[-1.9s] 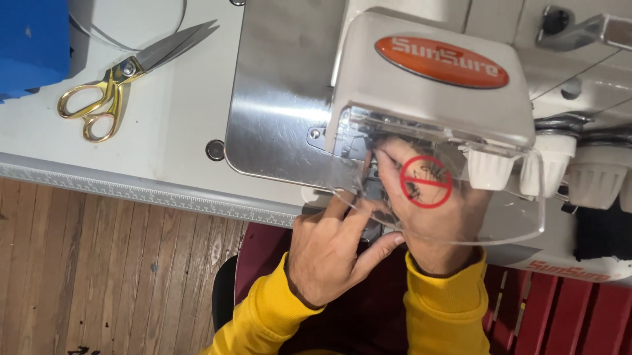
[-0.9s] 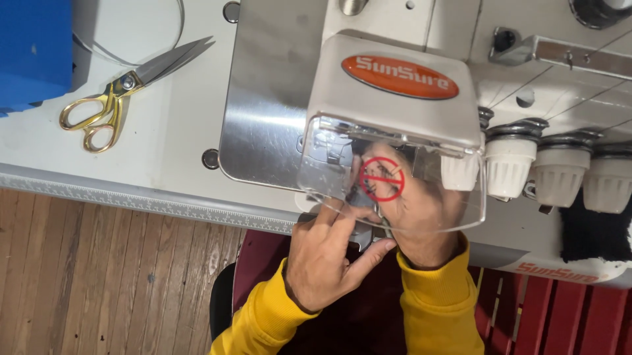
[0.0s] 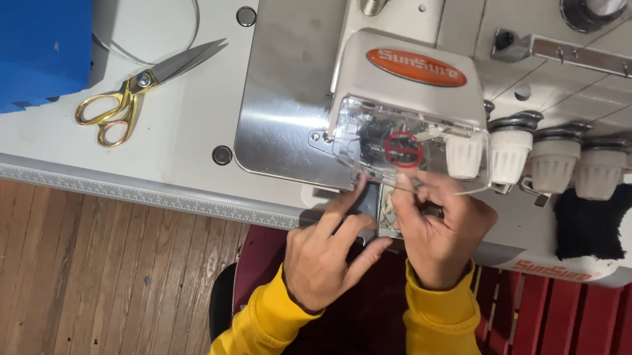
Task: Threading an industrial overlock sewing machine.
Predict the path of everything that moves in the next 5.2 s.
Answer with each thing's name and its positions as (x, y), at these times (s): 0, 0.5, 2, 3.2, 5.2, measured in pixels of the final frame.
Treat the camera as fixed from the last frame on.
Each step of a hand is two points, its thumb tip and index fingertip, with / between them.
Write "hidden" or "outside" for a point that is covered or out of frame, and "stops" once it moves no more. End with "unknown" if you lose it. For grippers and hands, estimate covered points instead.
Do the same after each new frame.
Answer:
thin dark sewing thread: (399, 173) (446, 218) (417, 194) (473, 260) hidden
left hand: (386, 242)/(366, 222) (387, 242)/(369, 237) (390, 236)/(386, 235) (365, 236)/(367, 228) (342, 184)/(365, 171)
right hand: (403, 175)/(416, 173) (475, 232)/(482, 227) (425, 187)/(429, 182) (522, 284)/(518, 274) unknown

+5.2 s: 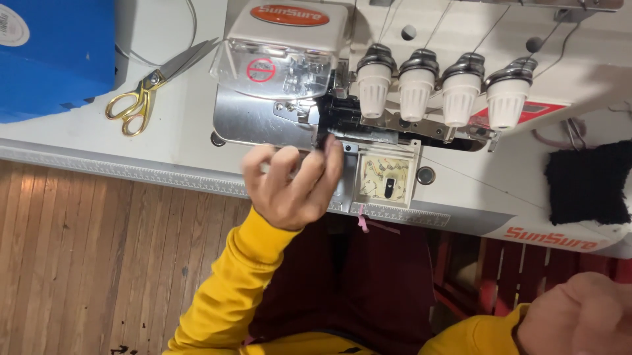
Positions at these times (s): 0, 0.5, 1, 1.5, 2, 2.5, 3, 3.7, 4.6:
thin dark sewing thread: hidden hidden (468, 198) (440, 211) (455, 205) (467, 200) (484, 179) (533, 114) (523, 101)
left hand: (317, 152)/(332, 136) (328, 128)/(330, 121) (315, 141)/(312, 124) (313, 134)/(306, 143) (310, 168)/(300, 180) outside outside outside outside

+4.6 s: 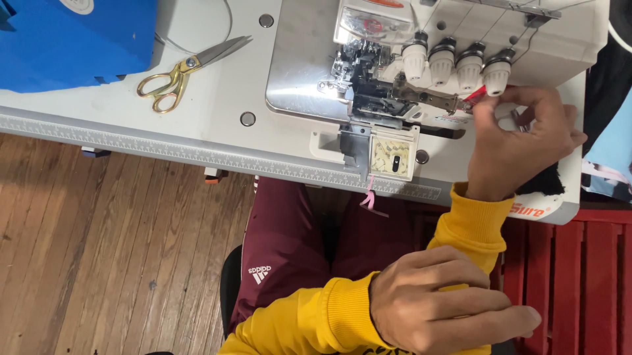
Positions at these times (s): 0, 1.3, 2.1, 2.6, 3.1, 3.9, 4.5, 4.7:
thin dark sewing thread: (490, 100) (504, 101) (434, 221) hidden hidden (388, 118) (369, 109) (368, 110)
left hand: (508, 330)/(531, 315) (519, 332)/(535, 316) (421, 242)/(419, 239) (337, 289)/(332, 255) (439, 234)/(434, 228) (313, 143)/(310, 137) (315, 148)/(308, 141) (316, 148)/(307, 141)
right hand: (493, 109)/(498, 107) (503, 115)/(518, 115) (459, 231)/(445, 211) unknown

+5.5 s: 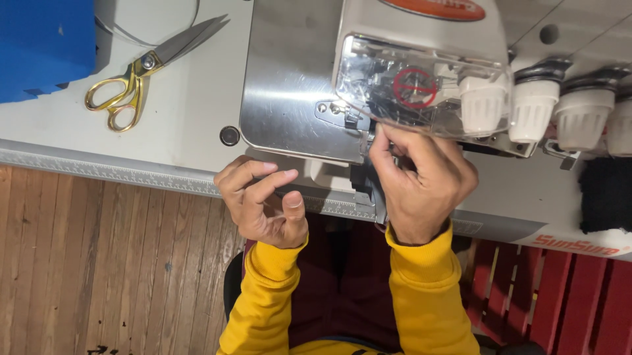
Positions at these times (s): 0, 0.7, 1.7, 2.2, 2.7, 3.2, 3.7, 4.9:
thin dark sewing thread: (376, 124) (373, 127) hidden hidden hidden (373, 134) stops
left hand: (297, 189)/(291, 171) (298, 189)/(290, 172) (311, 190)/(298, 174) (310, 193)/(300, 178) stops

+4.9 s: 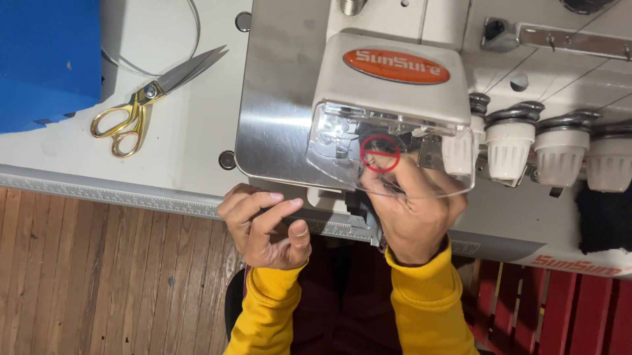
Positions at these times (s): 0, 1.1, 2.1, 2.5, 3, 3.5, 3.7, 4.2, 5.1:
thin dark sewing thread: (366, 161) (364, 158) (365, 148) (364, 147) (366, 153) (367, 148) (367, 147) (377, 153) (375, 160)
right hand: (376, 160)/(381, 149) (371, 162)/(379, 157) (369, 150)/(379, 151) (367, 147)/(377, 138) (369, 157)/(391, 141) (371, 151)/(388, 144) (370, 150)/(389, 142) (373, 171)/(393, 152) (379, 164)/(392, 164)

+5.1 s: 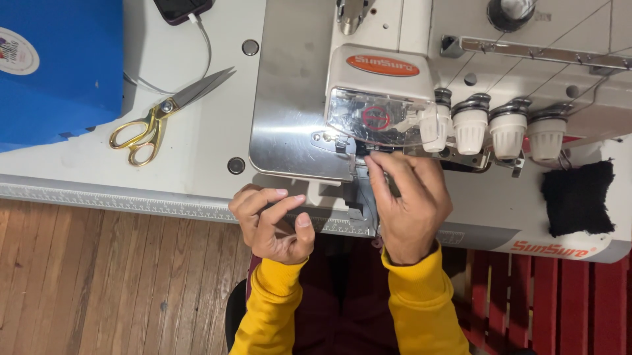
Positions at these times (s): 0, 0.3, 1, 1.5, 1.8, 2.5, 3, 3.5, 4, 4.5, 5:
thin dark sewing thread: (367, 156) (373, 157) (356, 141) (355, 141) (358, 139) (386, 166) (396, 225) (409, 319) hidden hidden hidden
left hand: (303, 211)/(298, 197) (302, 211)/(298, 198) (303, 211)/(297, 197) (299, 212)/(294, 198) (301, 213)/(295, 198) (303, 213)/(296, 200) (384, 229)/(394, 205) outside/(410, 347) outside outside outside
right hand: (371, 159)/(382, 156) (380, 169)/(380, 154) (358, 150)/(364, 136) (356, 146)/(357, 134) (359, 146)/(366, 134) (393, 169)/(401, 167) (403, 239)/(407, 231) (411, 351)/(423, 349) outside outside outside

